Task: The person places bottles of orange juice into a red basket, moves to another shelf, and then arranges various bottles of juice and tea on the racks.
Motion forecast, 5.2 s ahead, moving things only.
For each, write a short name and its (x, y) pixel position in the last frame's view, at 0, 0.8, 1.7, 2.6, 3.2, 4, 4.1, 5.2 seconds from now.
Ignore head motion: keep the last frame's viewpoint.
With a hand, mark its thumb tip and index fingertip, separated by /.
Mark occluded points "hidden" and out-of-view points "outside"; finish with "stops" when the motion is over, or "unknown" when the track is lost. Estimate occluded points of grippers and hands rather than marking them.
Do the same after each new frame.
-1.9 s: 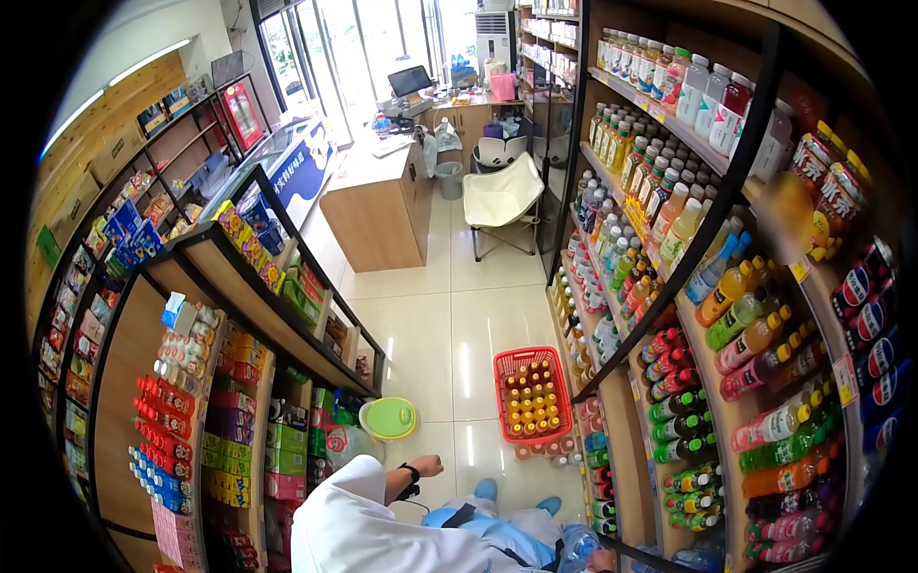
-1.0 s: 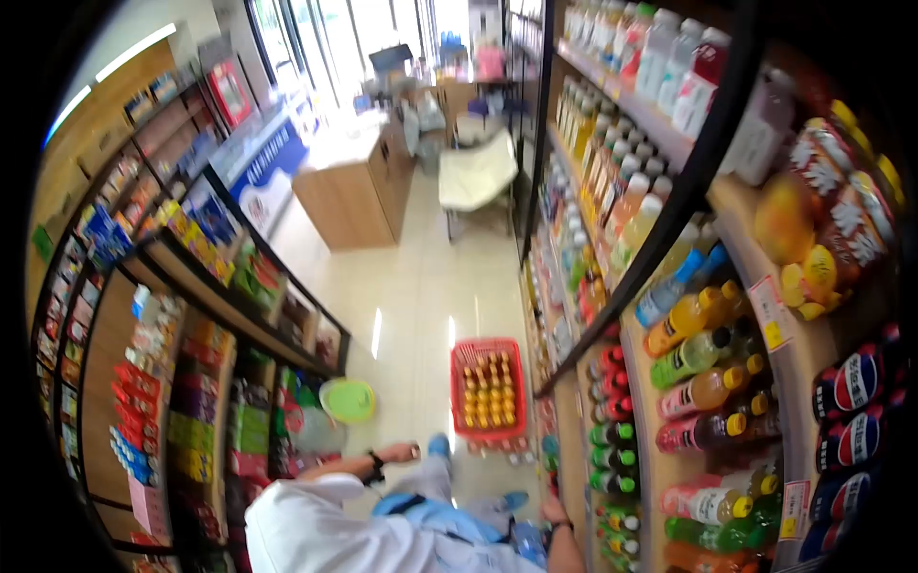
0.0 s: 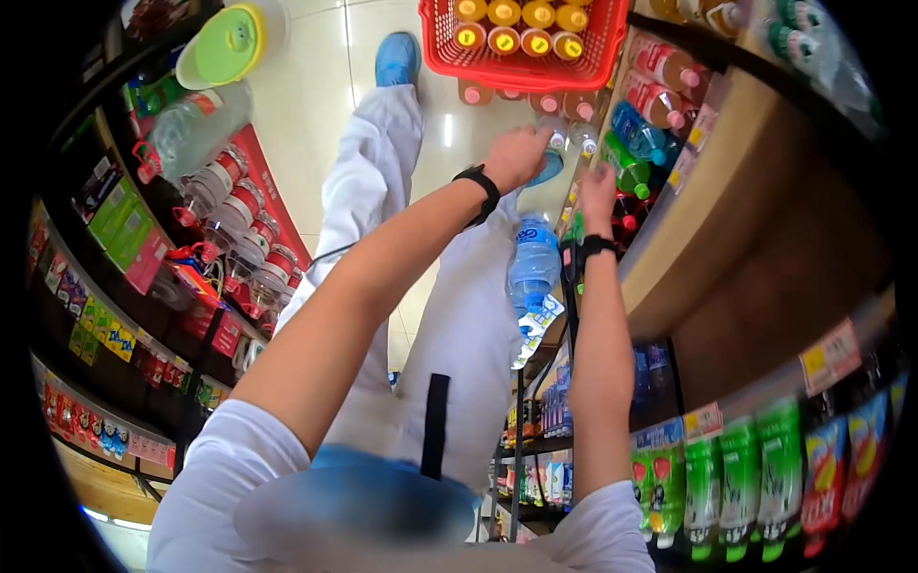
clear bottle with white cap: (556, 140) (549, 129) (780, 172) (803, 124) (792, 116) hidden hidden hidden
clear bottle with white cap: (585, 142) (581, 151) (801, 208) (829, 177) (817, 165) hidden hidden hidden
pink peach tea bottle: (475, 92) (475, 92) (475, 92) (475, 92) (475, 92) (475, 92) (475, 92) (463, 110)
pink peach tea bottle: (511, 93) (511, 93) (511, 93) (511, 93) (511, 93) hidden hidden (513, 132)
left hand: (542, 154)/(548, 137) (547, 152)/(559, 145) (773, 245)/(803, 227) (827, 173)/(850, 135) (817, 180)/(824, 122) (471, 139)/(461, 128) (451, 126)/(441, 112) (476, 158)/(467, 140)
right hand: (579, 164)/(594, 160) (566, 159)/(585, 138) (812, 219)/(822, 221) (857, 174)/(846, 160) (862, 175)/(855, 163) (660, 149)/(655, 147) (568, 124)/(563, 124) (527, 162)/(523, 160)

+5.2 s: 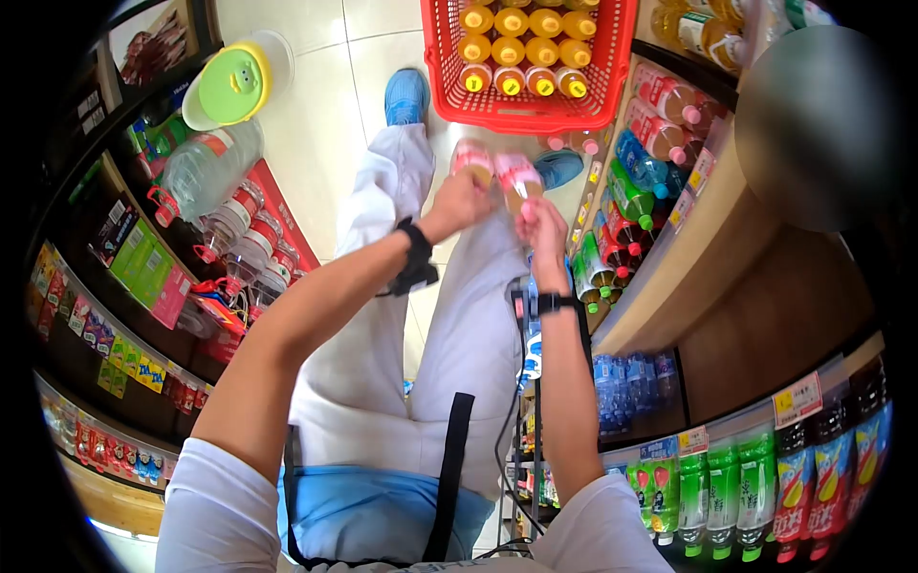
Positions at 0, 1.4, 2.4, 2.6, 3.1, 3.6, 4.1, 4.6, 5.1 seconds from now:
pink peach tea bottle: (472, 163) (754, 206) stops
pink peach tea bottle: (519, 183) (794, 237) (805, 253) stops
pink peach tea bottle: (554, 140) (554, 140) (554, 140) (554, 140) (547, 140) (564, 191) (670, 323) (729, 296) (740, 273)
pink peach tea bottle: (585, 142) (585, 142) (585, 142) (585, 142) (586, 138) (606, 206) (707, 325) (751, 317) (762, 310)
left hand: (486, 210)/(478, 192) (798, 283)/(795, 270) (595, 199)/(586, 183) (558, 169)/(552, 149) (547, 148)/(553, 137) (560, 245)/(576, 231) (657, 396)/(680, 387) (736, 355)/(737, 340) (737, 324)/(758, 310)
right hand: (534, 212)/(530, 208) (819, 271)/(813, 261) (627, 217)/(631, 212) (587, 161)/(603, 154) (576, 143)/(588, 133) (615, 249)/(630, 242) (710, 371)/(717, 374) (750, 339)/(750, 339) (755, 320)/(756, 301)

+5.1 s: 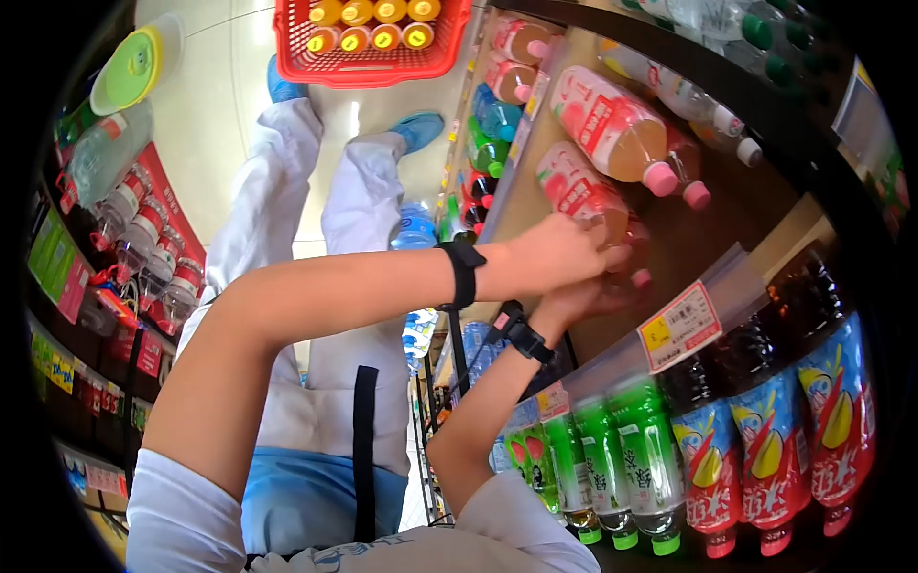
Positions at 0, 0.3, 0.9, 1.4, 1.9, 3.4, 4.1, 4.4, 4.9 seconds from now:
pink peach tea bottle: (582, 193) (573, 191) (573, 199) (573, 199) (573, 199) (701, 209) (701, 181) (701, 181) hidden
pink peach tea bottle: (631, 246) (633, 248) (692, 203) (700, 194) stops
left hand: (590, 259)/(619, 240) (568, 238)/(599, 222) (572, 167)/(579, 98) (580, 167)/(589, 98) (535, 155)/(569, 101) (545, 172)/(577, 106) (483, 128)/(473, 59) (305, 99)/(300, 60) (290, 115)/(296, 77)
right hand: (623, 259)/(625, 239) (625, 238)/(621, 213) (683, 196)/(680, 185) (692, 195)/(690, 180) (528, 229)/(583, 236) (668, 175)/(686, 180) (578, 204)/(585, 194) (387, 136)/(392, 116) (365, 101)/(369, 68)

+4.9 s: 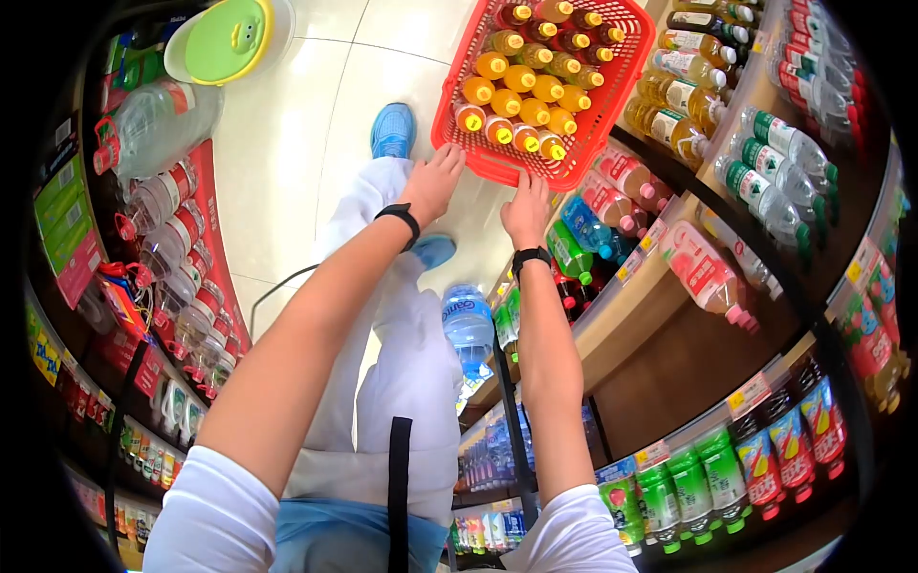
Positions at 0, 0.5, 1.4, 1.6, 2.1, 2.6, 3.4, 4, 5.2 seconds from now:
red shopping basket: (542, 86) (524, 112) (458, 226) (454, 220) (461, 232) (472, 217) stops
red Qoo juice bottle with yellow cap: hidden (474, 177) (474, 177) (474, 177) (474, 177) (469, 162) (584, 261) (690, 345) (708, 338)
red Qoo juice bottle with yellow cap: hidden (502, 179) (502, 179) (502, 179) (502, 179) (497, 166) (596, 318) (642, 342) (656, 324)
left hand: (445, 184)/(464, 149) (440, 227)/(447, 199) (403, 331)/(399, 299) (396, 321)/(398, 289) (422, 259)/(411, 244) (480, 186)/(484, 176) (586, 350)/(602, 339) (687, 384)/(694, 377) (690, 335)/(699, 320)
right hand: (516, 196)/(526, 167) (501, 223)/(507, 205) (435, 323)/(446, 304) (438, 321)/(449, 301) (455, 298)/(460, 288) (492, 181)/(500, 172) (608, 350)/(616, 350) (641, 380)/(649, 376) (644, 328)/(650, 310)

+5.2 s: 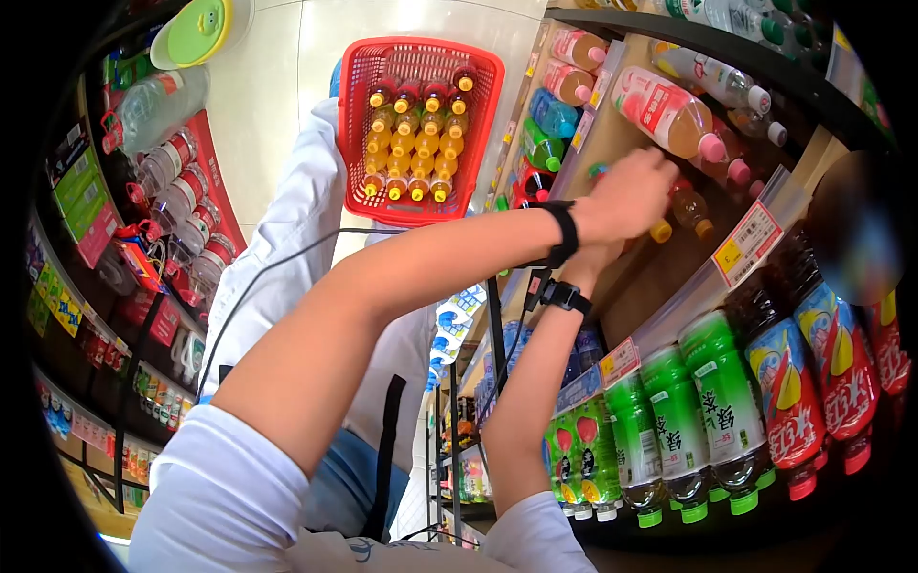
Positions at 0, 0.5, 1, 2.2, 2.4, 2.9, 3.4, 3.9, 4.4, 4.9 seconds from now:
red Qoo juice bottle with yellow cap: (687, 203) (687, 215) (698, 205) (710, 205) stops
red Qoo juice bottle with yellow cap: (627, 201) (656, 173) (646, 174) (646, 161) stops
red Qoo juice bottle with yellow cap: (465, 80) (465, 80) (465, 80) (465, 80) (461, 73) (458, 58) (559, 162) (628, 222) (691, 198) (696, 197)
left hand: (658, 197)/(670, 178) (620, 178)/(628, 142) (618, 174)/(623, 138) (467, 98)/(461, 87) (362, 79)/(359, 72) (311, 73)/(311, 63) (387, 67)/(389, 49) (558, 176)/(570, 147) (617, 181)/(626, 132) (616, 179)/(622, 133)
right hand: (620, 213)/(625, 191) (627, 178)/(654, 173) (663, 164)/(670, 156) (467, 97)/(481, 86) (456, 80)/(470, 71) (455, 63)/(472, 61) (576, 216)/(602, 213) (651, 254)/(662, 254) (699, 201)/(707, 200) (714, 228)/(719, 209)

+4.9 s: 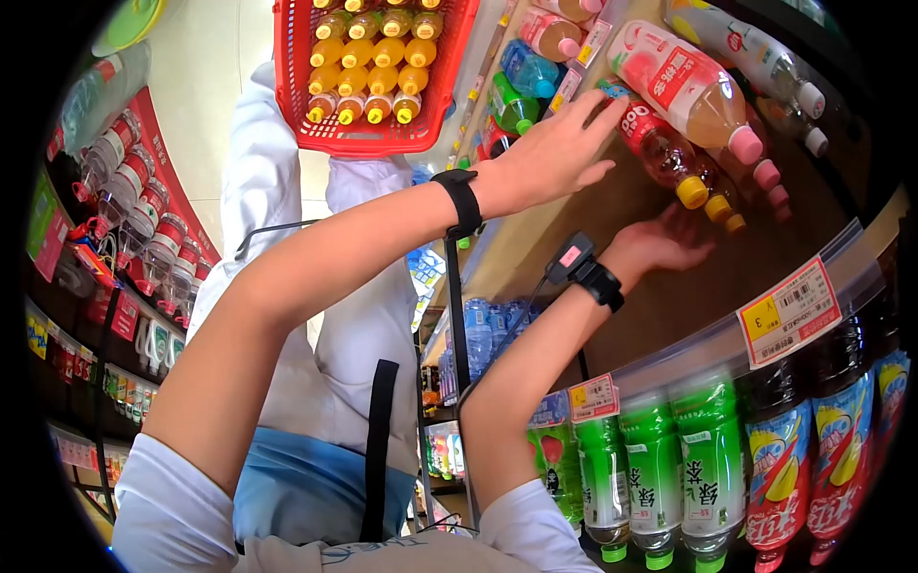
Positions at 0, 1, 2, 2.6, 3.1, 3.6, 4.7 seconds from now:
red Qoo juice bottle with yellow cap: hidden hidden outside outside (462, 117) (592, 217) (635, 205)
red Qoo juice bottle with yellow cap: hidden hidden outside outside (552, 161) (615, 291) (646, 246)
left hand: (610, 162)/(624, 104) (536, 120)/(551, 72) (325, 3)/outside (311, 28)/(314, 9) (468, 237)/(501, 208) (597, 284)/(614, 271) (598, 200)/(624, 169)
right hand: (723, 235)/(729, 209) (654, 216)/(649, 189) (341, 4)/outside (350, 15)/(361, 9) (584, 245)/(598, 240) (611, 266)/(639, 268) (616, 194)/(648, 196)

